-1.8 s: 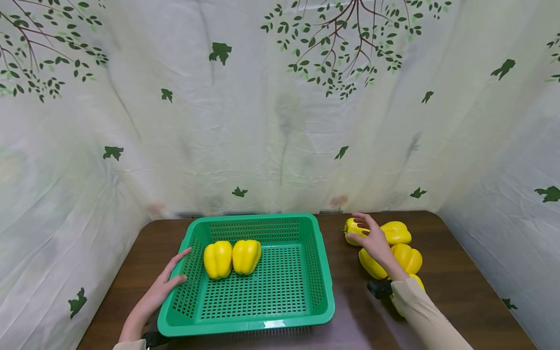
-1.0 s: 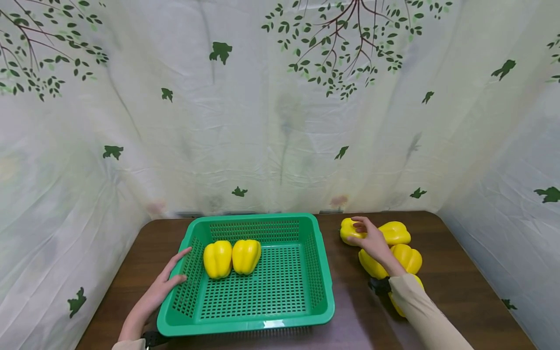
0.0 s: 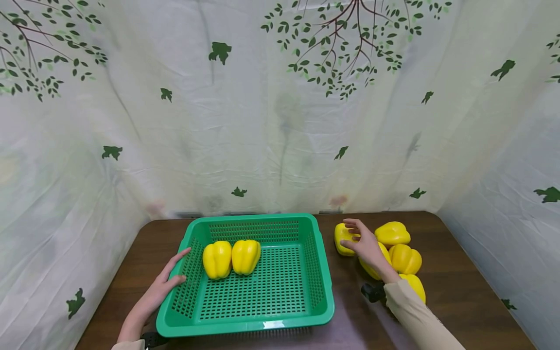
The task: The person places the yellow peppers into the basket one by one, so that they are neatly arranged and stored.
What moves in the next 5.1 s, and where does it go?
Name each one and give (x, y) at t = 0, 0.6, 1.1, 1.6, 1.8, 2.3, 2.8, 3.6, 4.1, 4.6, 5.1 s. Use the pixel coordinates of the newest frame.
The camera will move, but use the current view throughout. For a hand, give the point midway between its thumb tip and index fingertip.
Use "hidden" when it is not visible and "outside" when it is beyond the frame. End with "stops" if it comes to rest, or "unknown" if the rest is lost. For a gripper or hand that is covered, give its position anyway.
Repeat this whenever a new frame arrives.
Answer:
yellow bell pepper: (347, 239) (344, 241) (341, 242) (336, 243) (336, 242) (336, 241) (339, 236) (333, 225) (315, 224) (299, 229) (285, 231)
right hand: (335, 230) (335, 233) (332, 235) (330, 240) (329, 240) (330, 238) (332, 234) (327, 223) (309, 222) (292, 227) (278, 230)

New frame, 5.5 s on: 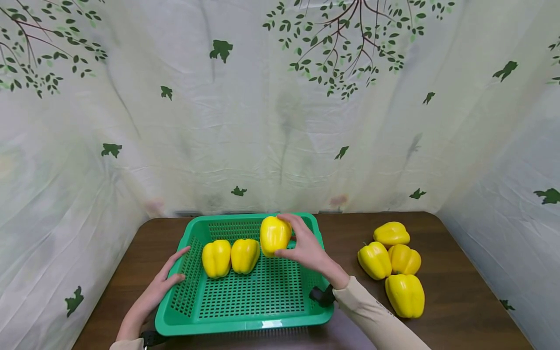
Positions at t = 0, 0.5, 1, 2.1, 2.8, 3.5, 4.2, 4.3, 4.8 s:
yellow bell pepper: (275, 236) (272, 241) (269, 245) (269, 252) (272, 256) stops
right hand: (268, 234) (264, 237) (261, 242) (261, 249) (263, 252) (263, 246) (276, 235) (282, 233) (307, 231)

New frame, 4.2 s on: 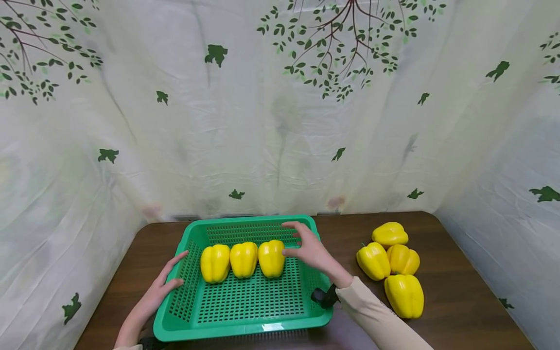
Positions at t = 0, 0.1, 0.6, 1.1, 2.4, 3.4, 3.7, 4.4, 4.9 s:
yellow bell pepper: (373, 261) (373, 261) (373, 261) (373, 261) (373, 261) (364, 256) (352, 255) (345, 256) (343, 252)
right hand: (274, 237) (280, 236) (305, 232) (325, 235) (357, 246) (351, 248) (341, 245) (335, 253) (333, 248)

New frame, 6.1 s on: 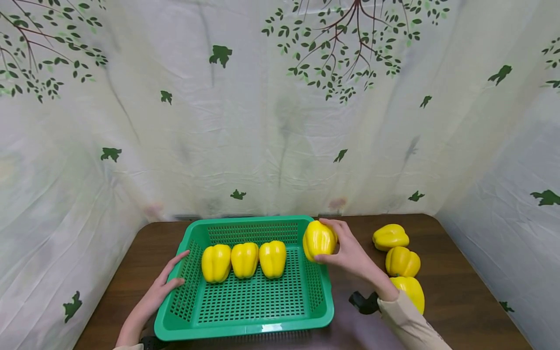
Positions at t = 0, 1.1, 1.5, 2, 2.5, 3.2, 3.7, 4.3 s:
yellow bell pepper: (319, 241) (260, 270) (243, 278) (225, 288) (216, 294) (210, 300) stops
right hand: (309, 238) (247, 266) (230, 274) (213, 285) (204, 292) (198, 298) (200, 299) (220, 282)

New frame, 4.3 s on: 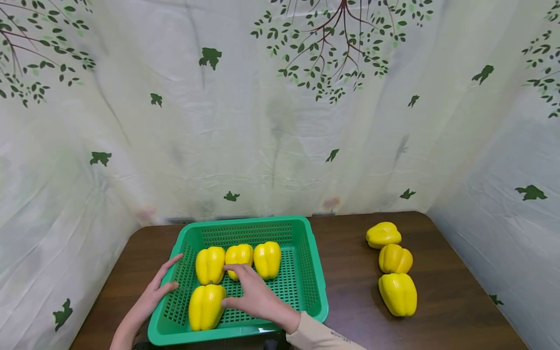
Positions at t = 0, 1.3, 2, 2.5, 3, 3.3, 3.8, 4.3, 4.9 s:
yellow bell pepper: (383, 235) (383, 235) (383, 235) (383, 235) (383, 235) (383, 235) (379, 235) (369, 233) (365, 233)
right hand: (214, 285) (288, 244) (319, 233) (339, 230) (356, 226) (363, 228) (368, 230) (360, 233) (357, 230)

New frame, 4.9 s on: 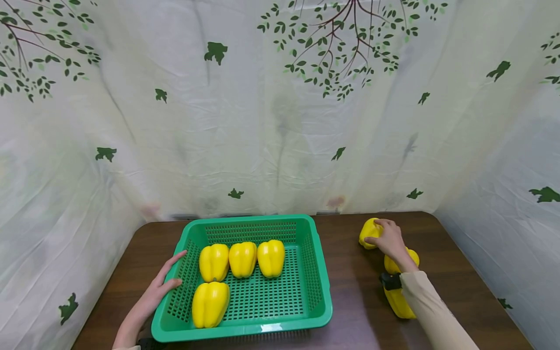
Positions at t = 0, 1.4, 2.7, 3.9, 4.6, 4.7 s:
yellow bell pepper: (372, 233) (367, 232) (339, 228) (285, 263) (254, 292) (250, 294)
right hand: (363, 230) (357, 229) (328, 226) (275, 261) (243, 291) (239, 293)

